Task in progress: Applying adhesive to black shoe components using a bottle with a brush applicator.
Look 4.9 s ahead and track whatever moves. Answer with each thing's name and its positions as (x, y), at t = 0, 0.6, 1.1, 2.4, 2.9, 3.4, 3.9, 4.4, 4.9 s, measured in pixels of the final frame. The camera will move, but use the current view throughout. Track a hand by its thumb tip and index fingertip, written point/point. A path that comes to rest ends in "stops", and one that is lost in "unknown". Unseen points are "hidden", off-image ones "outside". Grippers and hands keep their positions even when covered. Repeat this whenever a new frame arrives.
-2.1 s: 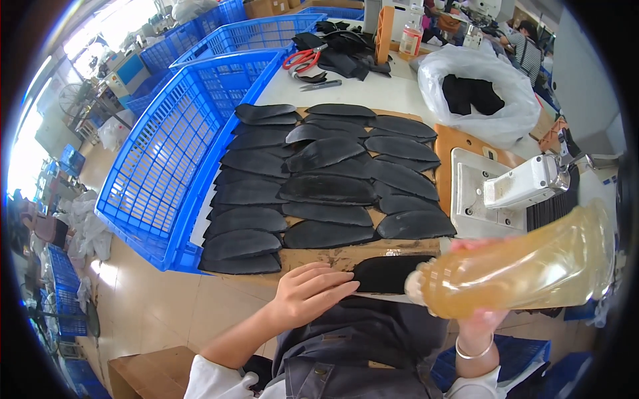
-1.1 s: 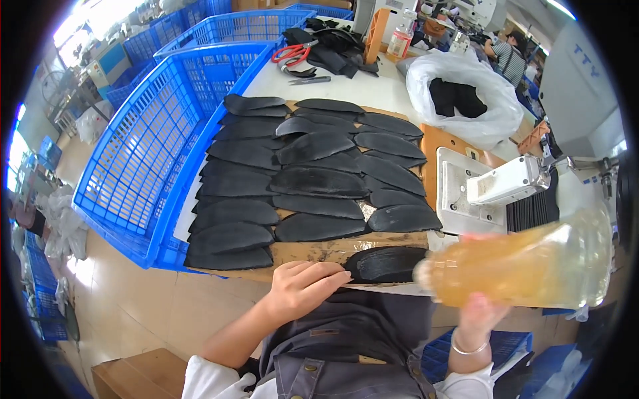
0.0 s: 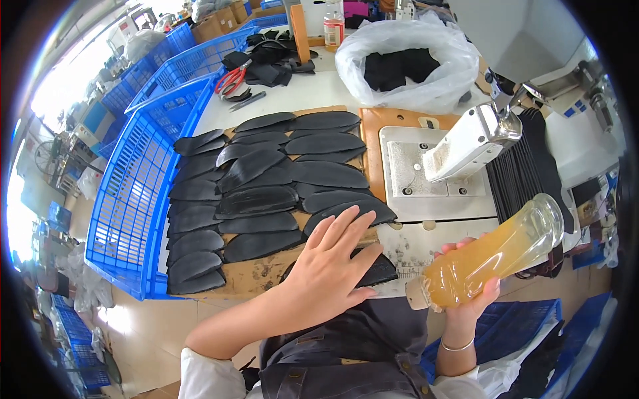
clear bottle of amber adhesive: (489, 256) (469, 258) (446, 255) (371, 262) (427, 247) (372, 275) (528, 252) (489, 254) (476, 257)
curved black shoe piece: (371, 267) (356, 265) (320, 231) (261, 232) stops
left hand: (373, 291)/(380, 249) (364, 278)/(355, 259) (295, 246)/(285, 241) (290, 298)/(288, 285) (294, 294)/(291, 285) (287, 293)/(285, 287) (297, 298)/(276, 279) (366, 287)/(364, 258) (365, 276)/(360, 269)
right hand: (502, 278)/(483, 231) (501, 271)/(458, 232) (477, 266)/(433, 232) (296, 316)/(317, 227) (344, 288)/(369, 230) (299, 318)/(312, 244) (488, 269)/(506, 227) (507, 273)/(483, 229) (503, 272)/(467, 233)

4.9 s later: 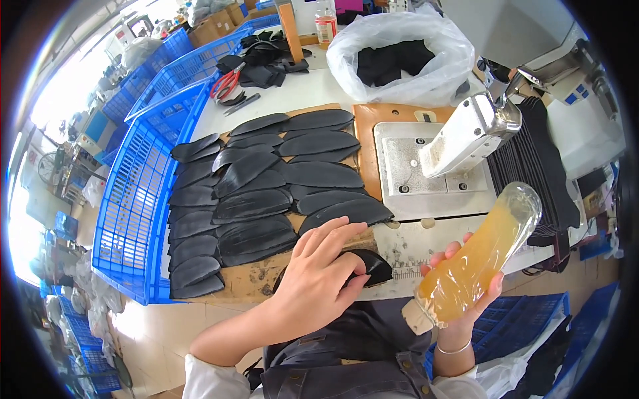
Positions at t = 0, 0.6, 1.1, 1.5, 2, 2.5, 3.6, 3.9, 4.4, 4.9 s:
clear bottle of amber adhesive: (476, 257) (458, 250) (474, 252) (477, 255) (406, 254) (376, 263) (527, 249) (505, 254) (481, 253) (461, 261)
curved black shoe piece: (365, 265) (226, 87) (343, 122) (325, 116) stops
curved black shoe piece: hidden (335, 274) (335, 274) (335, 274) (335, 274) (335, 274) (335, 274) (335, 274) (335, 274) (371, 268)
left hand: (361, 279)/(355, 272) (214, 94)/(208, 96) (347, 116)/(335, 114) (308, 124)/(294, 118) (288, 297)/(284, 288) (295, 298)/(291, 289) (291, 297)/(275, 287) (354, 305)/(351, 254) (361, 302)/(369, 260) (370, 293)/(369, 277)
right hand: (504, 274)/(467, 232) (484, 274)/(445, 231) (499, 268)/(464, 232) (501, 274)/(467, 234) (343, 320)/(373, 212) (301, 292)/(306, 238) (454, 265)/(495, 229) (522, 273)/(503, 230) (507, 268)/(473, 229) (492, 287)/(447, 237)

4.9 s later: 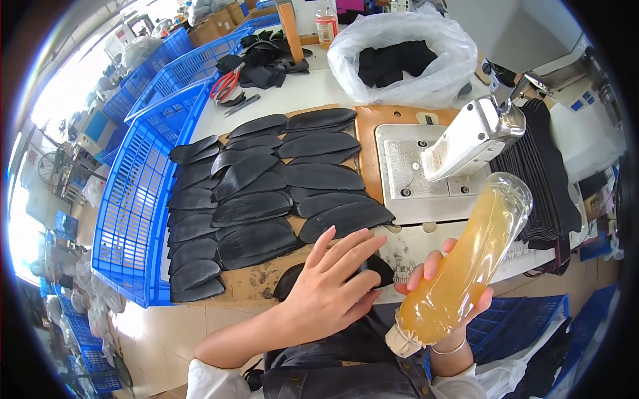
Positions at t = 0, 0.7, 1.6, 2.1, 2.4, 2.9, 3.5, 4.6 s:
clear bottle of amber adhesive: (462, 265) (452, 253) (467, 260) (469, 270) (482, 264) (345, 272) (473, 225) (492, 260)
curved black shoe piece: (371, 271) (217, 168) (343, 128) (324, 135) stops
left hand: (371, 297)/(370, 282) (202, 152)/(187, 164) (340, 143)/(326, 128) (334, 142)/(319, 114) (297, 236)/(295, 217) (291, 302)/(288, 293) (292, 300)/(289, 292) (352, 305)/(348, 262)
right hand: (492, 292)/(448, 241) (477, 284)/(430, 240) (500, 279)/(455, 242) (496, 291)/(454, 250) (496, 300)/(469, 234) (285, 324)/(287, 245) (410, 274)/(454, 219) (520, 278)/(493, 232)

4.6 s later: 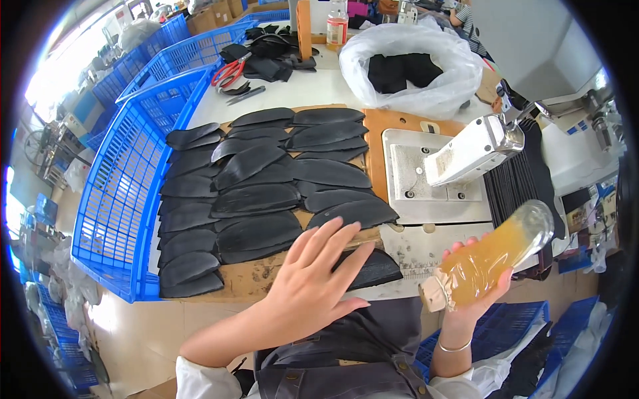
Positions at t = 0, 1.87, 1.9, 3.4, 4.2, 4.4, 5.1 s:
clear bottle of amber adhesive: (489, 259) (444, 252) (445, 253) (386, 262) (398, 277) (434, 277) (494, 257)
curved black shoe piece: (369, 268) (274, 103) (294, 109) (334, 152) stops
left hand: (362, 300)/(363, 256) (275, 114)/(263, 117) (301, 119)/(289, 121) (288, 299)/(290, 287) (289, 292)/(290, 286) (289, 291)/(290, 287) (380, 296)/(394, 259)
right hand: (514, 274)/(490, 234) (476, 249)/(432, 235) (477, 249)/(433, 235) (297, 311)/(300, 244) (313, 318)/(347, 240) (352, 295)/(381, 240) (506, 274)/(486, 237)

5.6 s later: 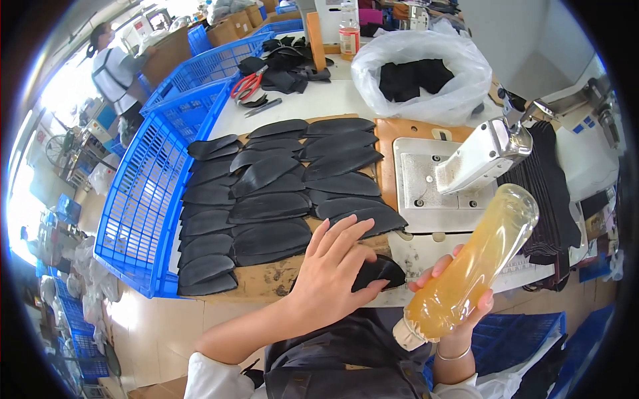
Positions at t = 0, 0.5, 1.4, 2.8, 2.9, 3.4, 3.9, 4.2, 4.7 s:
clear bottle of amber adhesive: (469, 267) (457, 262) (477, 268) (496, 273) (442, 284) (522, 256) (495, 266) (491, 263) (486, 264)
curved black shoe piece: (373, 271) (245, 148) (353, 194) stops
left hand: (376, 282)/(368, 266) (253, 162)/(235, 161) (335, 204)/(328, 189) (306, 299)/(299, 291) (305, 298)/(299, 291) (304, 300)/(292, 287) (373, 306)/(381, 244) (372, 307)/(383, 261) (374, 303)/(388, 264)
right hand: (494, 293)/(457, 246) (479, 286)/(438, 245) (499, 287)/(461, 250) (416, 297)/(472, 239) (359, 314)/(397, 242) (464, 273)/(505, 238) (513, 287)/(492, 242) (509, 282)/(484, 240) (510, 278)/(480, 240)

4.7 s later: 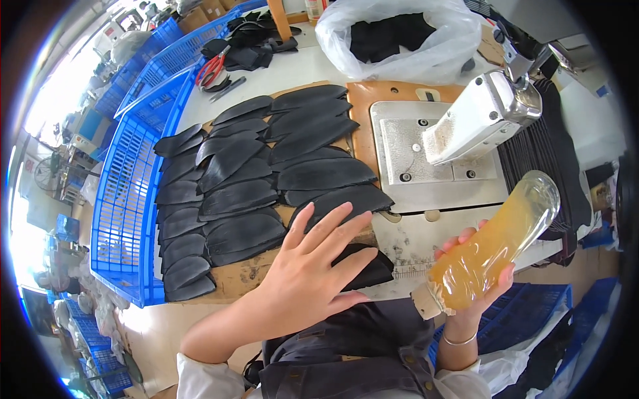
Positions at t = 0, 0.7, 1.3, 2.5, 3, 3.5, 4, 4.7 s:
clear bottle of amber adhesive: (489, 249) (483, 245) (487, 245) (473, 238) (482, 242) (339, 282) (455, 264) (460, 267)
curved black shoe piece: (361, 267) (367, 262) (373, 264) (176, 155) (159, 164) stops
left hand: (360, 300)/(371, 255) (359, 289)/(350, 268) (373, 280)/(362, 265) (197, 148)/(191, 147) (192, 189)/(181, 183) (279, 304)/(278, 291) (282, 298)/(278, 290) (280, 294)/(269, 290)
right hand: (517, 267)/(482, 219) (520, 245)/(481, 215) (524, 241)/(483, 215) (509, 233)/(463, 213) (511, 261)/(474, 213) (269, 331)/(271, 251) (366, 289)/(404, 230) (379, 284)/(390, 235)

